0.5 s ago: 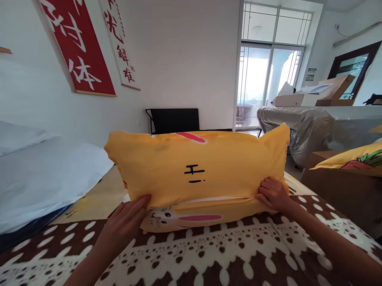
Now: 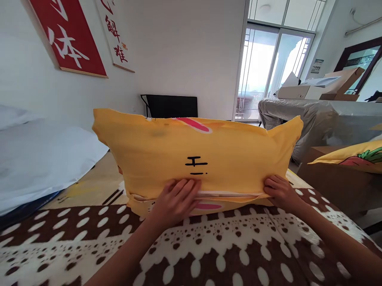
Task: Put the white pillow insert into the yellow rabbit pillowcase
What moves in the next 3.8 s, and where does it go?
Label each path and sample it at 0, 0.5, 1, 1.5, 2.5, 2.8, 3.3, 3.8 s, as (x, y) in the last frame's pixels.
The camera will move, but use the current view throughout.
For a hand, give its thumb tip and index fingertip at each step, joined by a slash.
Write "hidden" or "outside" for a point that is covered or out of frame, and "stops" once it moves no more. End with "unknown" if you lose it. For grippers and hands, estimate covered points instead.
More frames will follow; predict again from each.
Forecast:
white pillow insert: (218, 193) (218, 171) (209, 168) (207, 177) (208, 180) (206, 177) (206, 181) (213, 194)
left hand: (197, 197)/(200, 185) (200, 173)/(205, 176) (196, 167)/(197, 172) (191, 178)/(199, 180) (190, 178)/(196, 180) (176, 167)/(182, 167) (187, 172)/(183, 180) (155, 194)/(165, 194)
right hand: (265, 189)/(267, 196) (239, 177)/(232, 170) (225, 162)/(220, 163) (226, 173)/(227, 178) (249, 169)/(239, 165) (249, 167)/(245, 168) (231, 169)/(238, 173) (267, 174)/(266, 175)

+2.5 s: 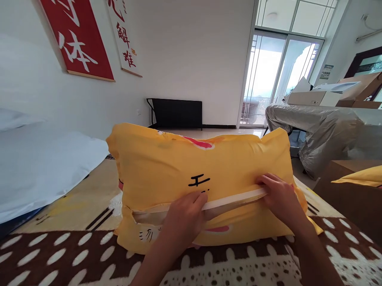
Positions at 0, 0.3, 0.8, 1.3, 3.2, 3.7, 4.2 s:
yellow rabbit pillowcase: (206, 184) (209, 179) (206, 184) (200, 196) (197, 273) (196, 219) (201, 235)
white pillow insert: (218, 208) (216, 207) (216, 207) (226, 233) hidden hidden hidden
left hand: (195, 205)/(202, 209) (177, 194)/(186, 193) (191, 195)/(186, 206) (148, 235)/(162, 234) (9, 284)/(51, 261) unknown
right hand: (271, 194)/(258, 188) (272, 193)/(267, 194) (246, 191)/(254, 197) (296, 203)/(293, 204) (347, 187)/(340, 186) outside/(375, 177) (311, 181)/(288, 156)

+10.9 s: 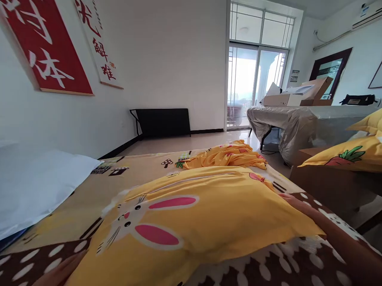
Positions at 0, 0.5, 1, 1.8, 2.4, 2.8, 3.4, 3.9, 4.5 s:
yellow rabbit pillowcase: (200, 218) (191, 218) (200, 222) (194, 225) (180, 196) (170, 190) (166, 181) (166, 180) (161, 185)
white pillow insert: hidden hidden hidden (190, 185) (172, 161) (175, 186) (205, 186) (190, 190) (191, 197)
right hand: (273, 198)/(273, 200) (279, 200)/(278, 203) (267, 186)/(263, 181) (231, 181)/(237, 187) (253, 155)/(248, 163) (225, 177)/(226, 182) (243, 187)/(240, 195) (242, 184)/(237, 191) (238, 179)/(243, 186)

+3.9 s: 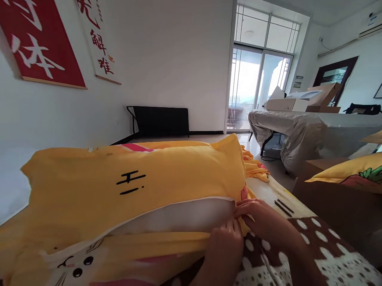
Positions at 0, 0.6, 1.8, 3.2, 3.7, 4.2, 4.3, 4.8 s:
yellow rabbit pillowcase: (140, 203) (135, 207) (135, 208) (135, 209) (134, 210) (137, 209) (139, 209) (141, 208)
white pillow insert: (173, 217) (173, 226) (174, 225) (169, 228) (168, 228) (165, 226) (165, 224) (167, 222)
left hand: (230, 234)/(235, 229) (237, 246)/(239, 241) (234, 225)/(239, 227) (227, 231)/(233, 226) (232, 227)/(238, 228) (236, 221)/(242, 220) (238, 219)/(243, 215) (239, 216)/(243, 214)
right hand: (242, 214)/(236, 223) (237, 202)/(244, 214) (255, 213)/(253, 221) (250, 213)/(252, 223) (248, 214)/(252, 225) (248, 213)/(251, 224) (248, 212)/(251, 223) (246, 212)/(249, 223)

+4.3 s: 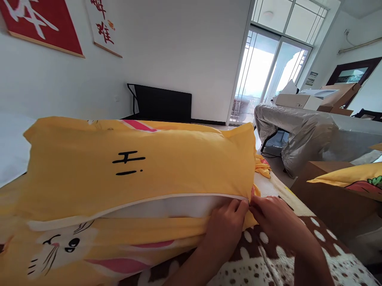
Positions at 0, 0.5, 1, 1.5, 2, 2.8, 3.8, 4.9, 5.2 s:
white pillow insert: (164, 208) (167, 207) (164, 206) (165, 205) (160, 210) (152, 211) (150, 219) (141, 215) (138, 219)
left hand: (240, 211)/(246, 208) (241, 209)/(244, 207) (241, 208)/(245, 205) (238, 210)/(242, 203) (239, 210)/(239, 216) (216, 206)/(221, 213) (215, 212)/(222, 219) (208, 202)/(209, 213) (199, 202)/(202, 212)
right hand: (251, 205)/(253, 216) (248, 205)/(250, 216) (241, 191)/(249, 207) (235, 198)/(243, 208) (241, 204)/(252, 210) (244, 206)/(255, 212) (228, 212)/(218, 212) (223, 208)/(219, 207) (215, 208)/(214, 208)

